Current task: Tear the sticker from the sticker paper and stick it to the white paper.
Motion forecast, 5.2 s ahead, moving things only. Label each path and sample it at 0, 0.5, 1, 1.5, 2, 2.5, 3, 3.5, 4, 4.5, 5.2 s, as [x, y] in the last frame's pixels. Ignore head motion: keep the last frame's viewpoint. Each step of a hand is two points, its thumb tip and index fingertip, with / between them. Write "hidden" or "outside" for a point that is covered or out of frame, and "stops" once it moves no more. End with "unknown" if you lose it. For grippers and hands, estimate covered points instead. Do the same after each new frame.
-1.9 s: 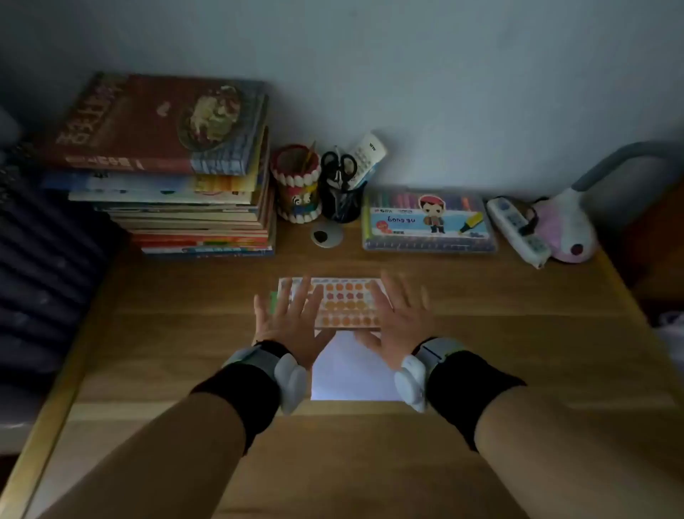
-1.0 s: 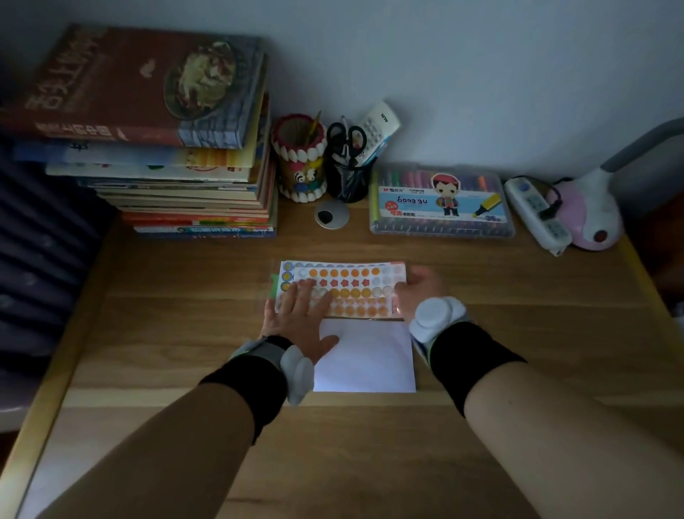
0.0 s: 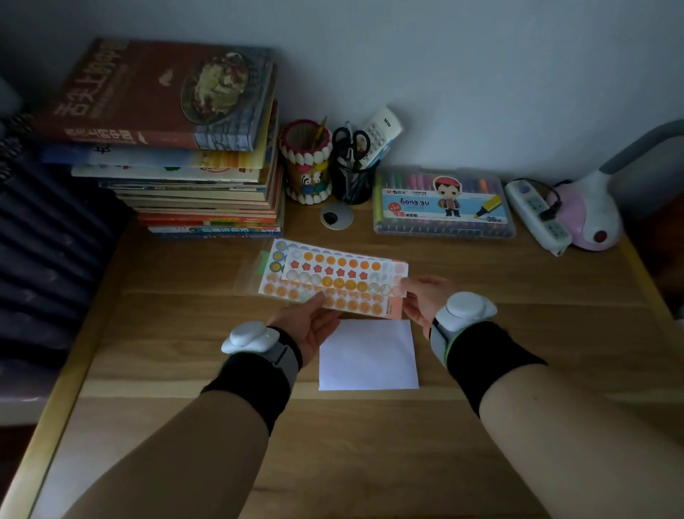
sticker pack in clear plastic sleeve: [331, 279] [313, 275] [311, 277] [318, 279] [314, 271] [343, 278] stops
narrow sticker strip with orange dots and red stars: [342, 274] [360, 275] [390, 277] [416, 263] [363, 292] [347, 274] [365, 273] [362, 277] [345, 280] [339, 296] [339, 304]
left hand: [328, 295]/[333, 297] [313, 290]/[321, 292] [311, 290]/[315, 292] [322, 288]/[333, 309] [288, 284]/[324, 297] [308, 287]/[309, 285] [324, 282]/[324, 278] [343, 305]/[336, 300] [348, 316]/[349, 306] [345, 303]/[344, 295] [355, 311]/[354, 304]
right hand: [398, 285]/[400, 291] [408, 283]/[414, 284] [425, 282]/[420, 279] [427, 271]/[426, 263] [398, 289]/[401, 289] [389, 333]/[401, 337] [372, 364]/[377, 345] [355, 301]/[349, 294] [355, 294]/[356, 295] [362, 312]/[362, 309] [356, 304]/[354, 298]

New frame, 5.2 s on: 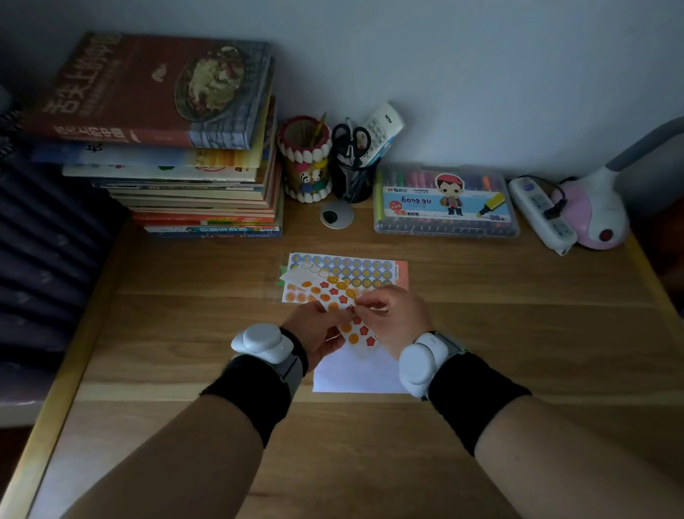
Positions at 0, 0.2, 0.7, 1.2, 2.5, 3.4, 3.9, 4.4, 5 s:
narrow sticker strip with orange dots and red stars: [339, 306] [339, 304] [338, 304] [338, 303] [332, 304] [331, 309] [318, 311] [296, 297] [296, 301]
round yellow sticker: hidden hidden hidden hidden [349, 303] [346, 308] [360, 293] [370, 305] [370, 315]
left hand: [355, 313]/[354, 306] [353, 305]/[351, 304] [353, 308]/[348, 305] [350, 305]/[348, 301] [346, 301]/[341, 294] [339, 302]/[337, 299] [328, 304]/[325, 305] [313, 298]/[314, 301] [336, 367]/[331, 348]
right hand: [356, 305]/[354, 300] [356, 306]/[352, 302] [357, 307]/[355, 306] [355, 309]/[353, 306] [354, 306]/[351, 298] [349, 312]/[343, 302] [359, 302]/[358, 301] [369, 310]/[374, 303] [370, 321]/[376, 312]

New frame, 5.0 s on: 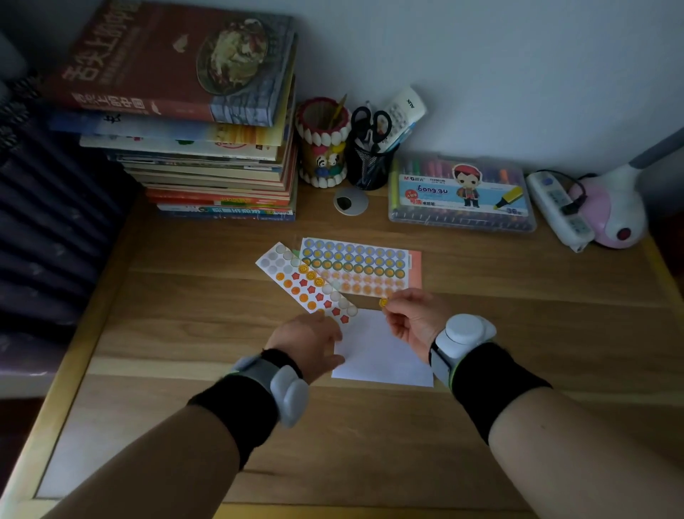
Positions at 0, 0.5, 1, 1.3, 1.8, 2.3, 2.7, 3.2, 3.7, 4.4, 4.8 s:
white paper: [383, 348] [403, 348] [412, 347] stops
round yellow sticker: [384, 303] [387, 312] [381, 311] [377, 308] [367, 328] [369, 331] [379, 319] stops
left hand: [347, 352]/[342, 334] [379, 345]/[374, 328] [375, 317]/[367, 327] [376, 309]/[373, 315] [364, 320]/[353, 330] [361, 324]/[360, 331] [366, 340]/[364, 324] [373, 357]/[373, 316] [373, 360]/[371, 309] stops
right hand: [383, 309]/[390, 300] [389, 311]/[396, 308] [383, 308]/[390, 306] [379, 311]/[385, 308] [376, 318]/[381, 321] [368, 329]/[375, 330] [377, 320]/[386, 325] [375, 315]/[382, 323] [378, 312]/[382, 324] [386, 334]/[379, 304] [386, 347]/[381, 318]

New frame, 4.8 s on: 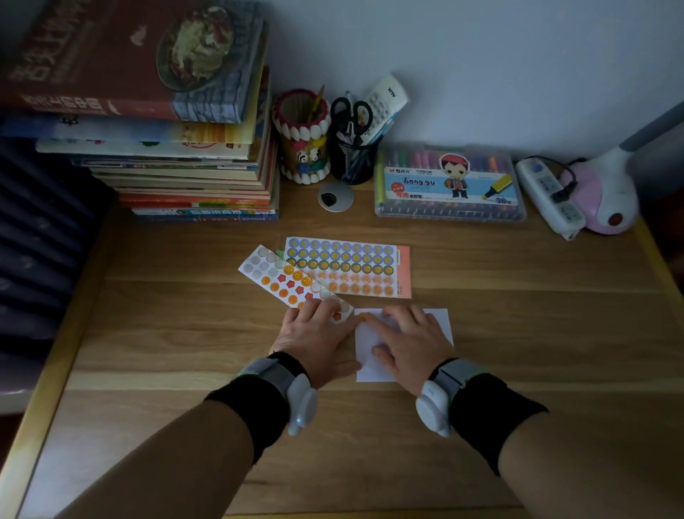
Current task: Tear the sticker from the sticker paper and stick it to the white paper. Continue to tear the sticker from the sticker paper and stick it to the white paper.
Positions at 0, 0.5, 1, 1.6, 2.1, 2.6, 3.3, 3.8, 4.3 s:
narrow sticker strip with orange dots and red stars: [294, 286] [294, 286] [294, 286] [294, 286] [294, 286] [294, 286] [294, 286] [290, 306] [283, 303]
left hand: [362, 362]/[362, 307] [363, 360]/[362, 307] [361, 363]/[362, 315] [357, 363]/[359, 318] [357, 363]/[361, 317] [357, 362]/[359, 317] [356, 361]/[360, 317] [336, 326]/[332, 300] [338, 318]/[329, 296]
right hand: [375, 348]/[370, 317] [373, 346]/[373, 313] [370, 349]/[366, 318] [370, 346]/[370, 316] [371, 346]/[365, 317] [370, 346]/[372, 317] [366, 342]/[363, 316] [387, 328]/[382, 309] [387, 330]/[382, 319]

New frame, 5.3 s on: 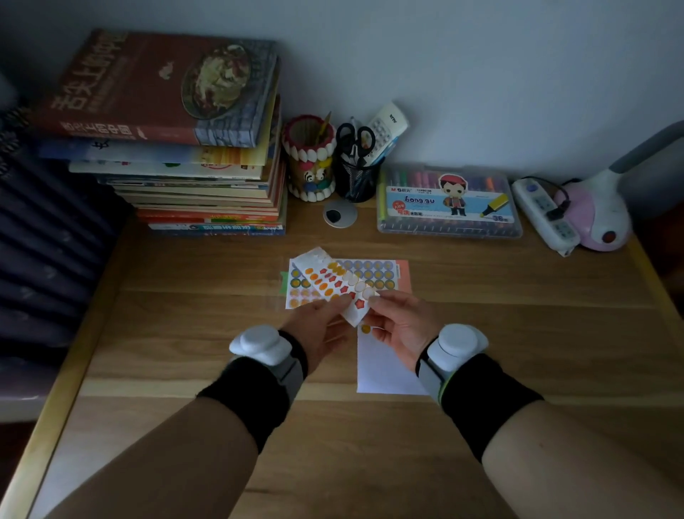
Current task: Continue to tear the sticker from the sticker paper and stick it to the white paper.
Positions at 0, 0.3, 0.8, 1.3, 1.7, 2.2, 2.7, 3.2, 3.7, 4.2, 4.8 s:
narrow sticker strip with orange dots and red stars: [336, 286] [338, 291] [345, 302] [347, 303] [346, 303] [344, 304] [341, 296] [341, 298] [345, 312] stops
left hand: [352, 297]/[353, 303] [341, 288]/[341, 285] [348, 297]/[354, 291] [352, 302]/[356, 294] [355, 302]/[357, 294] [354, 306]/[356, 295] [355, 310]/[354, 294] [353, 313]/[354, 298] [347, 306]/[351, 298] [349, 312]/[349, 305] [345, 310]/[349, 308]
right hand: [365, 301]/[369, 300] [368, 314]/[374, 313] [362, 313]/[368, 304] [357, 306]/[356, 296] [358, 306]/[357, 296] [359, 305]/[357, 300] [358, 306]/[361, 305] [355, 303]/[362, 304] [359, 304]/[357, 300] [359, 310]/[354, 308] [358, 312]/[354, 310]

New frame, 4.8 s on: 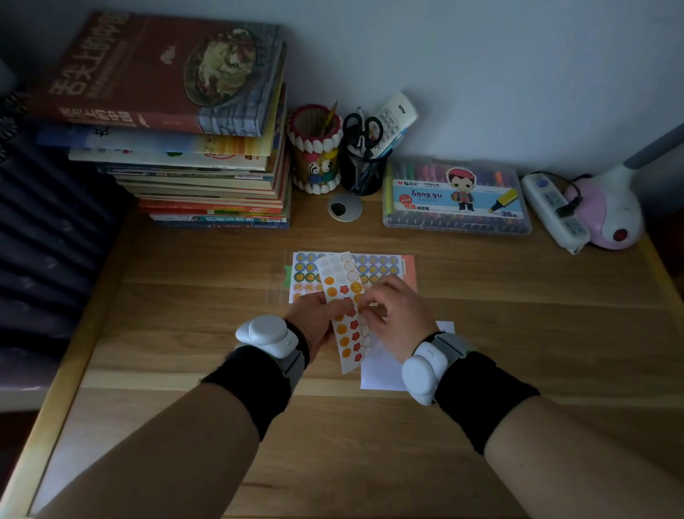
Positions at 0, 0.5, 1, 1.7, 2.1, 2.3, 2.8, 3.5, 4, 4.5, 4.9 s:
narrow sticker strip with orange dots and red stars: [346, 309] [345, 310] [343, 304] [341, 305] [341, 304] [341, 304] [343, 304] [338, 300] [347, 322] [359, 319] [358, 322]
left hand: [349, 305]/[353, 303] [355, 307]/[355, 305] [352, 312]/[357, 294] [356, 298]/[353, 289] [353, 296]/[351, 290] [352, 296]/[351, 291] [360, 297]/[359, 293] [351, 291]/[347, 284] [333, 301]/[355, 286] [345, 305]/[348, 302] [353, 311]/[355, 313]
right hand: [363, 308]/[359, 306] [363, 311]/[363, 310] [364, 308]/[369, 307] [366, 308]/[363, 307] [366, 306]/[358, 300] [365, 307]/[359, 303] [360, 309]/[359, 307] [357, 310]/[360, 303] [361, 312]/[357, 311] [371, 296]/[371, 298] [357, 314]/[359, 311]

